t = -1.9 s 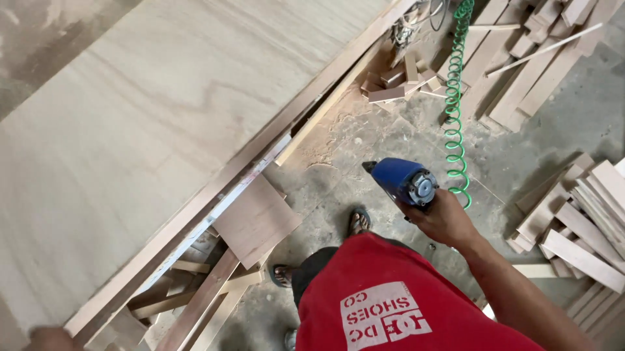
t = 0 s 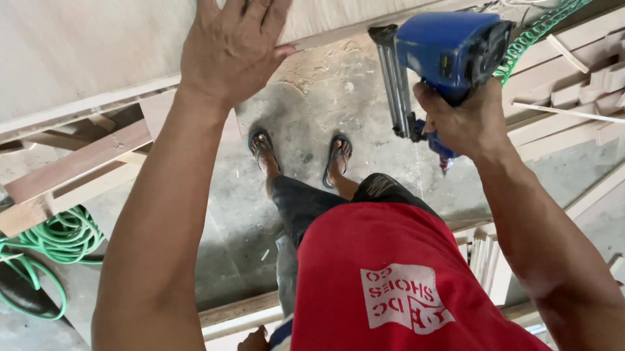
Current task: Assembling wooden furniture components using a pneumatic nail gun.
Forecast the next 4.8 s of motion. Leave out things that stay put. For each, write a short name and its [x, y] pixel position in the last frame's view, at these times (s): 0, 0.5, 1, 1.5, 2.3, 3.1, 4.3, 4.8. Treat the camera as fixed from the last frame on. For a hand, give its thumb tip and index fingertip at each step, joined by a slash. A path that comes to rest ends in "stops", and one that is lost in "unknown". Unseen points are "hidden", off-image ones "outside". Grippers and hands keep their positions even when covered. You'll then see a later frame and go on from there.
blue pneumatic nail gun: [444, 63] [445, 63] [442, 67] [391, 28] [374, 27] [371, 7] [356, 6] [353, 10]
green coiled air hose: [532, 37] [551, 24] [551, 41] [579, 13] [563, 11] [608, 8] outside outside
right hand: [419, 91]/[427, 99] [416, 89]/[422, 108] [416, 88]/[420, 97] [390, 59]/[398, 23] [371, 56]/outside [374, 59]/[383, 46] [372, 57]/[379, 57] [379, 57]/[391, 57]

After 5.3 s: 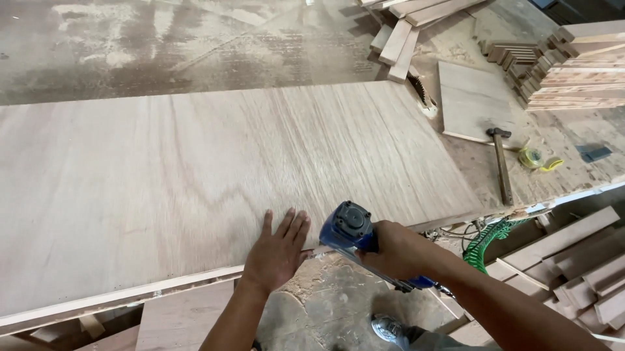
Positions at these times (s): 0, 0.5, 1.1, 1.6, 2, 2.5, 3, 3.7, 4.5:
blue pneumatic nail gun: [350, 232] [350, 231] [348, 229] [337, 236] [295, 240] [289, 241] [281, 242] [233, 249] [206, 247]
green coiled air hose: [483, 242] [488, 241] [479, 240] [440, 244] [412, 252] [400, 251] [392, 252] [356, 263] [334, 266]
left hand: [312, 252]/[308, 218] [313, 251]/[309, 222] [301, 255]/[292, 220] [198, 280]/[179, 247] [198, 278]/[178, 247] [198, 277]/[179, 245] [198, 277]/[178, 246] [198, 277]/[177, 246] [99, 295]/[73, 273]
right hand: [361, 256]/[364, 250] [363, 253]/[366, 255] [360, 256]/[366, 255] [341, 264]/[351, 262] [302, 267]/[313, 269] [297, 269]/[308, 269] [285, 274]/[299, 267] [238, 279]/[252, 271] [212, 279]/[229, 272]

